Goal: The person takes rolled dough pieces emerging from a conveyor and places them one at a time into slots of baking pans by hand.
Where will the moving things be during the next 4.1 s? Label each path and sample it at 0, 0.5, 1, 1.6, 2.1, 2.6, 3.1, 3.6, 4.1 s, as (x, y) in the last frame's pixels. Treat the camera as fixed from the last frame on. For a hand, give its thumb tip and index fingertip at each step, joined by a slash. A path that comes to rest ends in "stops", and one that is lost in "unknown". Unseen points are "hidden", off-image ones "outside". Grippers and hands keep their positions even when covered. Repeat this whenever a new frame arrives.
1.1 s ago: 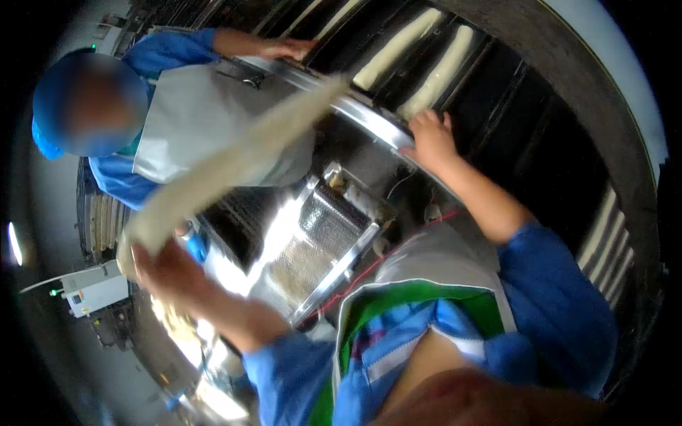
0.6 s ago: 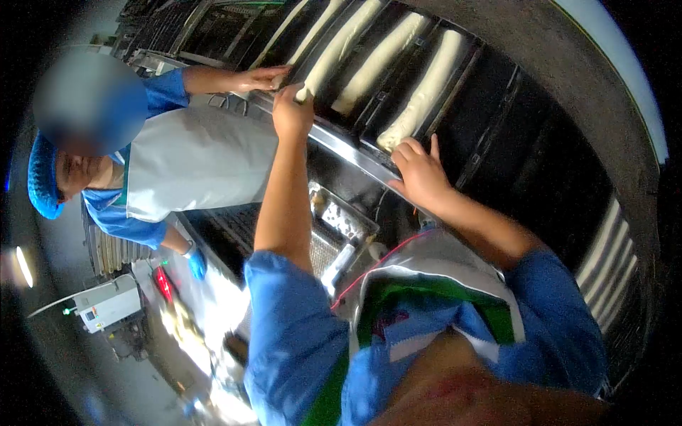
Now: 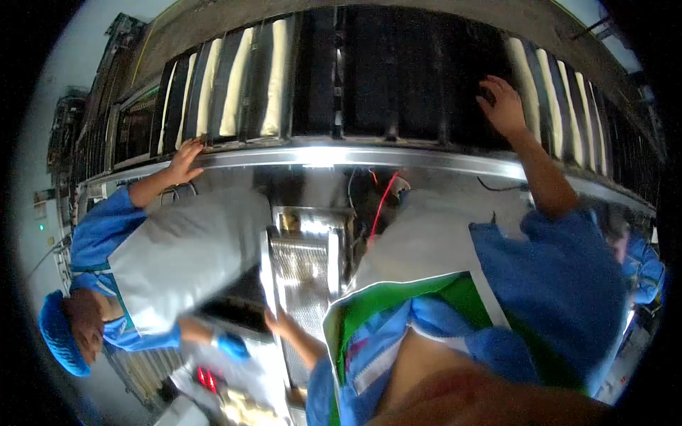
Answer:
long rolled dough piece: hidden hidden hidden hidden hidden (304, 377) (310, 389) (302, 388) (174, 260)
left hand: (275, 304)/(267, 304) (287, 318)/(279, 320) (327, 328)/(318, 332) (328, 354)/(320, 360) (326, 360)/(318, 369) (316, 368)/(307, 373) (312, 359)/(300, 357) (284, 383)/(276, 394) (115, 358)/(95, 321)
right hand: (480, 100)/(483, 83) (497, 156)/(504, 140) (475, 122)/(477, 105) (462, 118)/(463, 97) (464, 120)/(462, 99) (477, 114)/(481, 91) (517, 132)/(528, 112) (537, 114)/(541, 98) (527, 100)/(529, 82)

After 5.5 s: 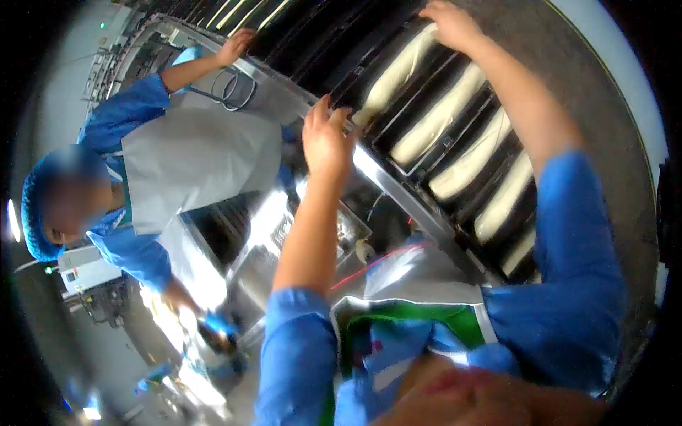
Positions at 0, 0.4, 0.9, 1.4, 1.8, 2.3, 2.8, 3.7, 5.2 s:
long rolled dough piece: (399, 72) (385, 80) (317, 144) (317, 144) (317, 144) (317, 144) (317, 144) (317, 144) hidden
long rolled dough piece: hidden hidden hidden hidden hidden hidden (204, 337) (199, 292) (241, 117)
left hand: (349, 130)/(344, 115) (273, 285)/(266, 279) (245, 330)/(236, 329) (232, 330)/(221, 330) (231, 330)/(218, 332) (224, 324)/(215, 318) (203, 335)/(195, 332) (163, 319)/(152, 296) (263, 370)/(254, 366)
right hand: (439, 36)/(427, 17) (364, 118)/(352, 101) (320, 211)/(315, 199) (328, 248)/(322, 237) (341, 254)/(335, 242) (343, 262)/(339, 248) (320, 280)/(313, 264) (279, 231)/(223, 208) (230, 165)/(225, 121)

